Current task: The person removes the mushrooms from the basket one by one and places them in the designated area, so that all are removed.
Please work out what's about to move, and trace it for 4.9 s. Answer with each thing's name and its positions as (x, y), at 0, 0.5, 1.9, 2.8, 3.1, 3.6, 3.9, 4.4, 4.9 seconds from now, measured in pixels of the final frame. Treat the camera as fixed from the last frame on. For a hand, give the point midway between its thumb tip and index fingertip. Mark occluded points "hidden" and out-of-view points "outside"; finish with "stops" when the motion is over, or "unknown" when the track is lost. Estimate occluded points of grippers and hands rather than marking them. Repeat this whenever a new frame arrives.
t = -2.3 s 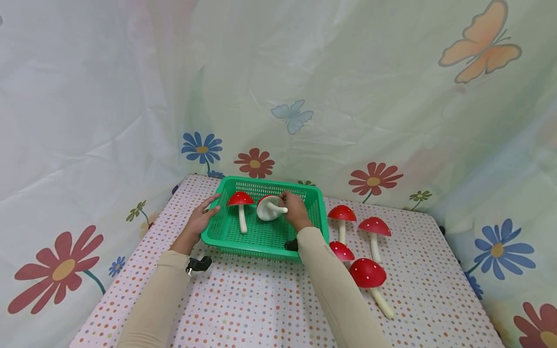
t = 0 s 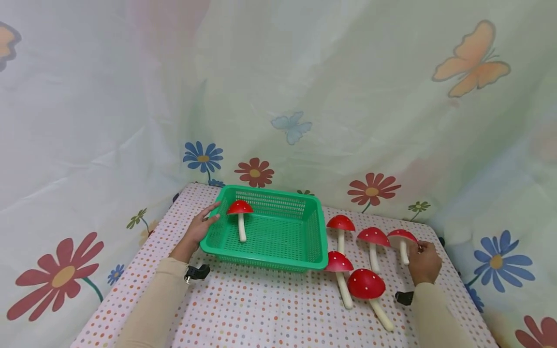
red-capped toy mushroom with white stem: (403, 242) (406, 248) (407, 258) stops
red-capped toy mushroom with white stem: (240, 215) (240, 215) (240, 215) (240, 215) (240, 215) (239, 215) (241, 214) (251, 201) (319, 220)
right hand: (433, 244) (438, 250) (354, 176) (263, 203) (259, 212) (258, 211) (260, 210) (276, 195) (349, 216)

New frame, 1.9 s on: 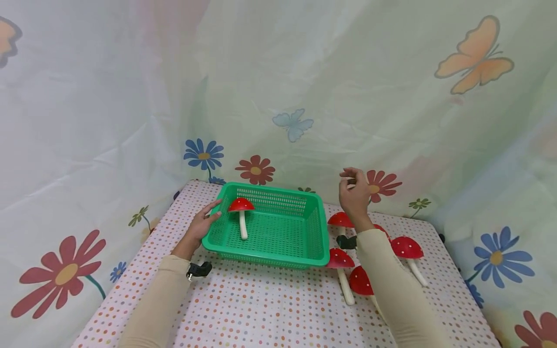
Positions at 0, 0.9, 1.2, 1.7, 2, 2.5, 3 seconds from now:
red-capped toy mushroom with white stem: (242, 213) (242, 213) (242, 213) (241, 212) (243, 211) (253, 198) (321, 217)
right hand: (356, 173) (264, 201) (260, 209) (259, 208) (261, 207) (277, 192) (351, 213)

